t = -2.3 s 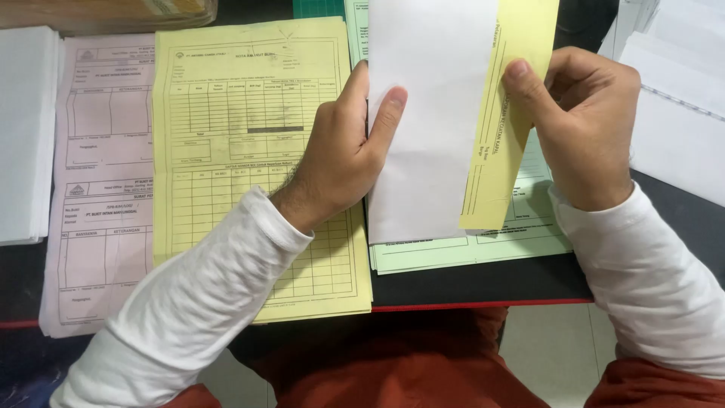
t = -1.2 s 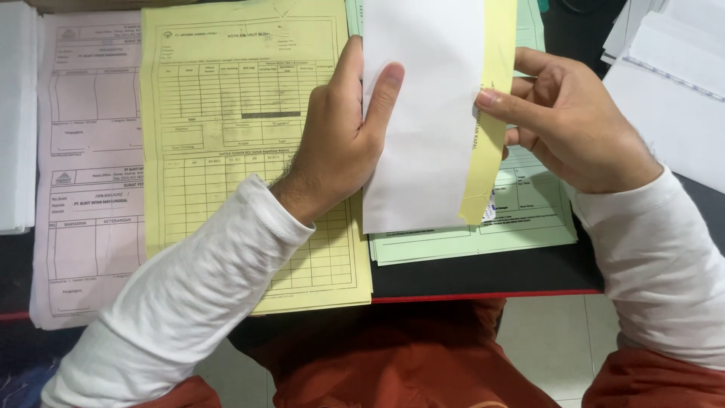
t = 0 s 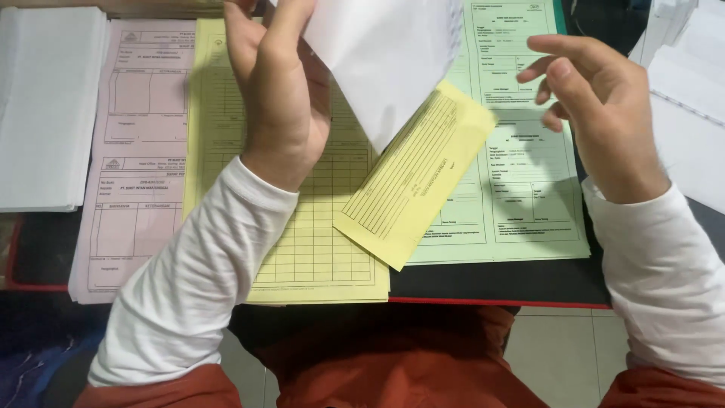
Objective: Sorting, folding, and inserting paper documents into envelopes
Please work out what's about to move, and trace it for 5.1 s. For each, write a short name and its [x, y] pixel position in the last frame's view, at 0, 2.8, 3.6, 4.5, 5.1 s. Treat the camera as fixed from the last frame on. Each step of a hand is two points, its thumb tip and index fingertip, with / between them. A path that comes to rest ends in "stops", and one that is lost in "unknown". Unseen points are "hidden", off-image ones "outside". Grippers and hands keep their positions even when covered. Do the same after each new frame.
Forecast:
white envelope: [383, 51] [76, 122] [56, 101] stops
yellow report form sheet: [415, 173] [415, 173] [423, 170] [424, 165] [449, 121]
left hand: outside [78, 167]/outside [449, 188]/[442, 116] [435, 141]/[430, 83] [426, 95]/[402, 48]
right hand: [551, 63]/[531, 44] [548, 109]/[541, 89] [460, 182]/[451, 108] [475, 149]/[484, 95] [492, 115]/[483, 110]

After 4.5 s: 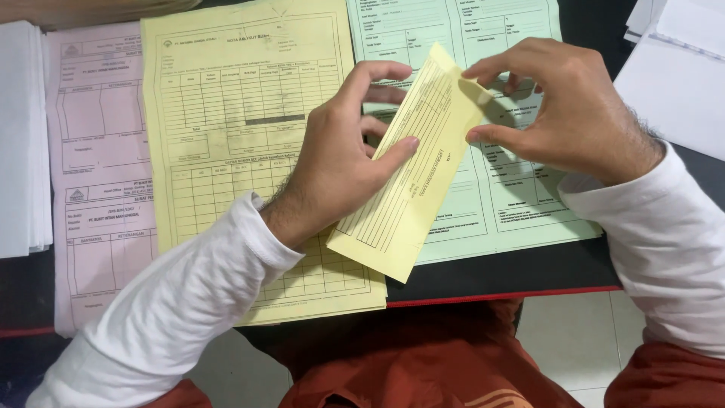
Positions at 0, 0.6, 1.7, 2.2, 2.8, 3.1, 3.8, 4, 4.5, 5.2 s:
yellow report form sheet: [412, 164] [437, 119] [428, 144] [427, 155] [432, 160] [447, 168] [481, 112] [483, 95] [379, 110] [381, 143]
left hand: [420, 143]/[406, 79] [400, 98]/[366, 47] [405, 105]/[423, 78] [402, 101]/[420, 77] [405, 107]/[426, 68] [406, 118]/[445, 159] [395, 101]/[417, 62] [373, 68]/[380, 51] [237, 94]/[195, 110] [263, 111]/[216, 115]
right hand: [466, 141]/[471, 79] [481, 108]/[471, 101] [484, 113]/[494, 68] [484, 122]/[494, 88] [470, 137]/[462, 118] [540, 71]/[455, 119] [528, 64]/[491, 30] [577, 13]/outside [524, 77]/[527, 54] [441, 172]/[421, 89]

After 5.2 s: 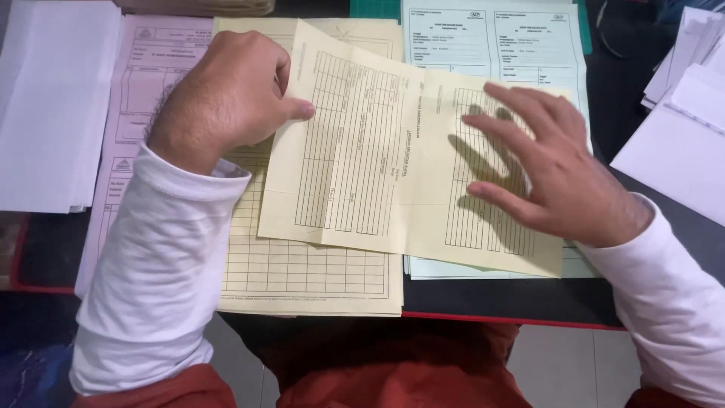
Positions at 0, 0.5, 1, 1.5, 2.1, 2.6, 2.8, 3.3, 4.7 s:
left hand: [314, 115]/[273, 111] [248, 91]/[248, 36] [319, 230]/[362, 81] [311, 234]/[363, 83] [313, 235]/[369, 80] [456, 210]/[476, 127] [414, 179]/[428, 106] [411, 208]/[425, 107] [383, 149]/[369, 68]
right hand: [472, 194]/[465, 118] [471, 213]/[460, 140] [474, 241]/[461, 140] [479, 260]/[462, 138] [443, 220]/[416, 153] [450, 214]/[454, 121] [451, 212]/[455, 121] [389, 172]/[427, 97] [447, 202]/[462, 125]

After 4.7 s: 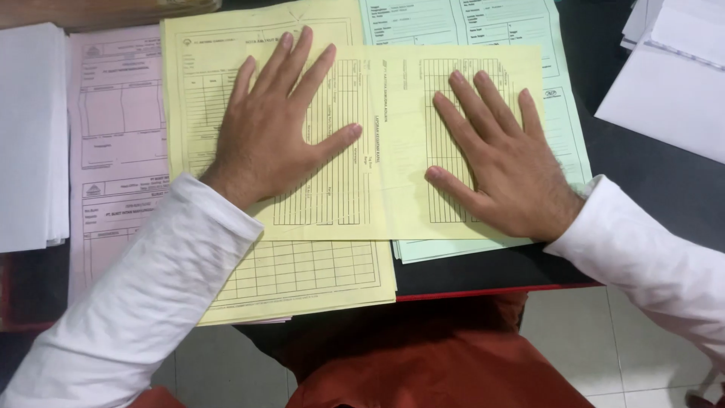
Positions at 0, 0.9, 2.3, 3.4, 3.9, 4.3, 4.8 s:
yellow report form sheet: [383, 143] [383, 143] [383, 143] [387, 139] [342, 152] [302, 163] [248, 179]
left hand: [358, 129]/[331, 46] [351, 122]/[319, 44] [310, 95]/[314, 46] [334, 95]/[290, 8] unknown
right hand: [432, 174]/[437, 91] [396, 203]/[394, 107] [491, 279]/[459, 195] [414, 192]/[416, 157] [448, 155]/[462, 113] unknown

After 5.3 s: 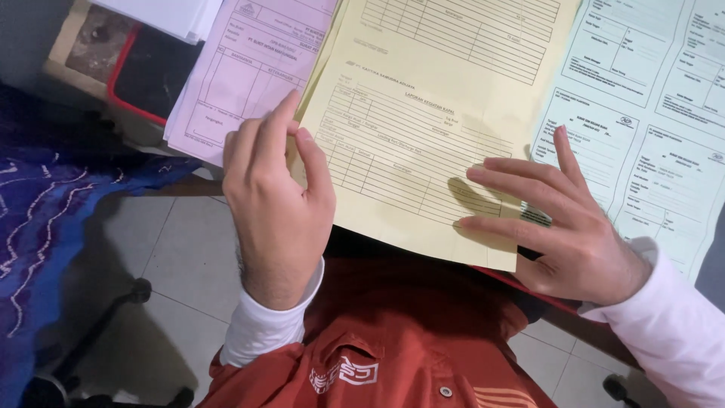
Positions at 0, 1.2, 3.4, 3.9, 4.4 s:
yellow report form sheet: [436, 82] [452, 62] [438, 84] [444, 71] [450, 69]
left hand: [295, 132]/[295, 94] outside unknown
right hand: [515, 224]/[464, 222] [629, 88]/[602, 41] [635, 175]/[591, 137] [593, 250]/[578, 195] [583, 258]/[565, 195]

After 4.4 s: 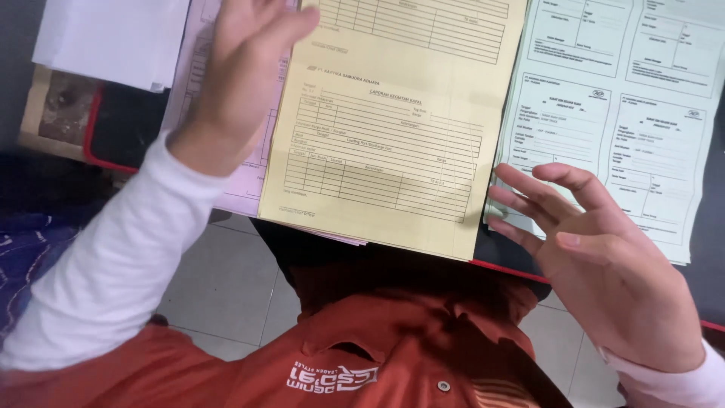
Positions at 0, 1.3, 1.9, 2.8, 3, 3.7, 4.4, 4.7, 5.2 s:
yellow report form sheet: [402, 70] [394, 79] [395, 76] [387, 77] stops
right hand: [562, 240]/[537, 179] [574, 147]/[543, 92] outside [407, 90]/[382, 30] [377, 142]/[340, 80] [389, 169]/[362, 2] [399, 246]/[389, 126] [403, 248]/[394, 136] [453, 344]/[434, 221]

